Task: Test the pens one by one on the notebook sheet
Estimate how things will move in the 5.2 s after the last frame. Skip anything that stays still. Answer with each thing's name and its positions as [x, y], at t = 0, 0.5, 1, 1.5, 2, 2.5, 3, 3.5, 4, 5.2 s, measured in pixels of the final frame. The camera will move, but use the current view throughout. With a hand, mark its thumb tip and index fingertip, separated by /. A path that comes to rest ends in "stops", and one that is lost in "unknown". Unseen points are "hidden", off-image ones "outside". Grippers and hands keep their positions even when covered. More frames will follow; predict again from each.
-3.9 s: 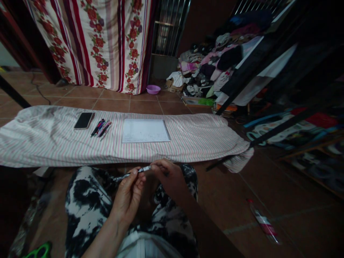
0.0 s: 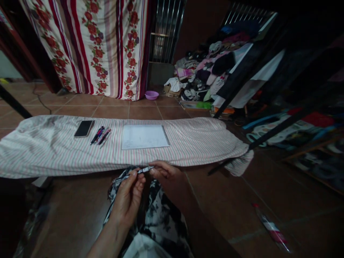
right hand: [151, 170]/[148, 166] [153, 169]/[151, 168] [152, 169]/[152, 173] [153, 170]/[149, 166] [153, 169]/[151, 173] [152, 170]/[149, 168] stops

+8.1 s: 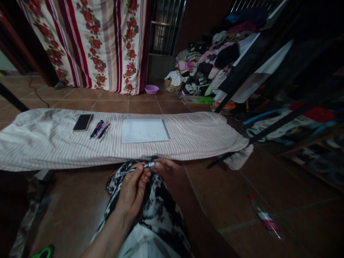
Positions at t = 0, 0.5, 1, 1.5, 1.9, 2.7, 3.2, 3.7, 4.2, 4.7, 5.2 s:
black and white pen: [140, 168] [139, 168] [139, 168] [139, 166] [141, 166] [140, 165] [140, 164] [142, 164] [141, 164] [142, 162] [142, 161]
left hand: [144, 166]/[143, 164] [143, 165]/[142, 164] [143, 166]/[142, 166] [143, 165]/[143, 164] [145, 163]/[145, 164] [144, 162]/[143, 163] [145, 163]/[144, 164] [149, 162]/[146, 163] [146, 162]/[145, 163] [148, 161]/[146, 162] [150, 157]/[148, 158]
right hand: [156, 163]/[153, 163] [155, 162]/[152, 163] [154, 162]/[152, 163] [155, 161]/[154, 164] [156, 160]/[155, 165] [155, 160]/[152, 161] [156, 161]/[153, 161] [158, 159]/[155, 162] [157, 160]/[154, 163] [158, 158]/[155, 162] [160, 157]/[156, 160]

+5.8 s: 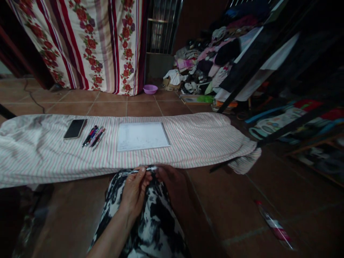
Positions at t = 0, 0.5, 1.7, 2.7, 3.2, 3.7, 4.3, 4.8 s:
black and white pen: [139, 171] [145, 165] [156, 152] [150, 150] [152, 152] [147, 166] [141, 186] [142, 210]
left hand: [147, 168]/[146, 170] [152, 163]/[150, 164] [162, 154]/[161, 153] [154, 151]/[153, 149] [156, 156]/[158, 149] [130, 169]/[149, 159] [128, 210]/[144, 174] [116, 248]/[145, 199]
right hand: [160, 168]/[155, 167] [160, 164]/[158, 164] [169, 154]/[167, 155] [163, 152]/[163, 150] unknown

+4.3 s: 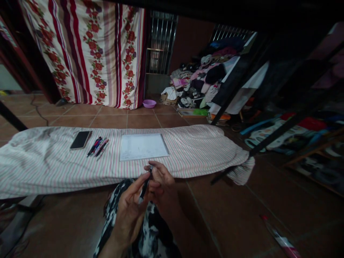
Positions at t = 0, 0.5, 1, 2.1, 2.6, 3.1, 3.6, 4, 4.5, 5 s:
black and white pen: [146, 185] [148, 203] [150, 204] [167, 197] [158, 186] [172, 153] [165, 143] stops
left hand: [138, 198]/[148, 176] [131, 224]/[150, 196] [160, 236]/[154, 201] [162, 213]/[167, 190] [167, 200]/[162, 176] [153, 179]/[155, 173] [149, 160]/[152, 156] [147, 157]/[149, 153] stops
right hand: [155, 167]/[150, 163] [150, 188]/[144, 177] [151, 197]/[145, 179] [149, 184]/[147, 176] [148, 181]/[146, 173] [163, 152]/[161, 154] [158, 143]/[157, 145] [156, 144]/[156, 146] [157, 145]/[156, 148] unknown

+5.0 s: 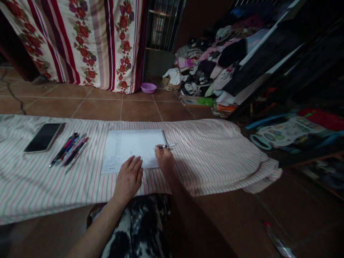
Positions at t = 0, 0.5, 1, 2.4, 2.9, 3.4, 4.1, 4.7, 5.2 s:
black and white pen: [165, 147] [165, 148] hidden [169, 145] [169, 145] [168, 145] [202, 141] [209, 139] [206, 142]

